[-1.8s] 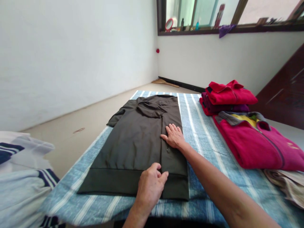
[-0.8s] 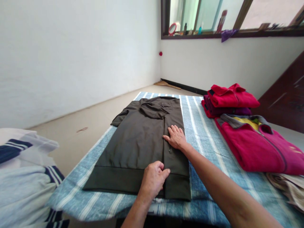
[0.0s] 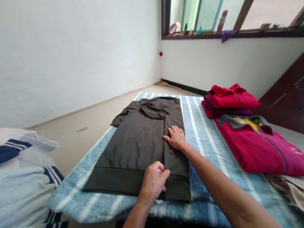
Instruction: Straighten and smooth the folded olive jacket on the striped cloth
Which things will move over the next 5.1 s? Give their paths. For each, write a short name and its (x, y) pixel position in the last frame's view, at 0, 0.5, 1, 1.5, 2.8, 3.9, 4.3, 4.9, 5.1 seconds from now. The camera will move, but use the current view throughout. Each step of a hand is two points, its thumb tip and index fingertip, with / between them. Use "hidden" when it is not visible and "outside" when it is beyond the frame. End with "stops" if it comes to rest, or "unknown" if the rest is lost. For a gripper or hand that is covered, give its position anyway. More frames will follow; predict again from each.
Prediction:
right hand: (164, 136)/(168, 129) (164, 136)/(168, 129) (164, 136)/(168, 131) (162, 152)/(162, 144) (168, 182)/(168, 185) (168, 191)/(172, 195) stops

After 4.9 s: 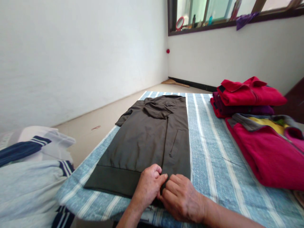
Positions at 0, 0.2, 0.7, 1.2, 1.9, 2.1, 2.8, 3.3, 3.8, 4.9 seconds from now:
left hand: (168, 174)/(162, 177) (169, 175)/(162, 177) (168, 174)/(162, 176) (169, 174)/(162, 177) (170, 174)/(162, 177) (171, 173)/(162, 177) (169, 174)/(163, 177) (168, 174)/(163, 177) (165, 177)/(162, 179) (164, 178)/(160, 185)
right hand: (163, 198)/(166, 202) (163, 198)/(166, 201) (164, 198)/(167, 202) (163, 198)/(167, 202) (163, 198)/(167, 202) (163, 199)/(167, 202) (165, 197)/(170, 202) (172, 179)/(173, 185) (168, 187)/(173, 191) (166, 186)/(169, 191)

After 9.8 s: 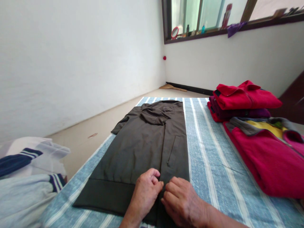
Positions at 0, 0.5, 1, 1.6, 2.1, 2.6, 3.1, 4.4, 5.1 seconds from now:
left hand: (162, 182)/(160, 179) (162, 182)/(161, 179) (161, 183)/(161, 180) (162, 182)/(160, 180) (163, 183)/(161, 180) (163, 184)/(160, 179) (161, 184)/(160, 180) (159, 213)/(160, 206) (159, 216)/(162, 207)
right hand: (164, 202)/(167, 207) (164, 201)/(167, 206) (164, 200)/(167, 206) (164, 200)/(168, 207) (164, 200)/(167, 206) (164, 202)/(169, 208) (164, 203)/(167, 208) (165, 204)/(165, 208) (168, 180)/(168, 184)

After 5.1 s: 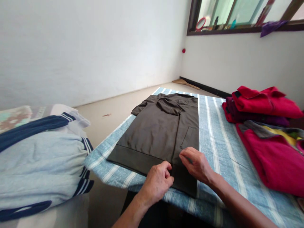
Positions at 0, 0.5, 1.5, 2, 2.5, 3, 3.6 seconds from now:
left hand: (171, 179)/(173, 174) (168, 177)/(171, 174) (164, 177)/(169, 175) (164, 178)/(169, 175) (165, 176)/(168, 174) (166, 178)/(169, 175) (159, 157)/(160, 157)
right hand: (182, 155)/(180, 158) (178, 150)/(174, 150) (176, 151)/(172, 149) (173, 146)/(173, 148) (174, 149)/(173, 148) (171, 155)/(170, 150) (171, 142)/(171, 142)

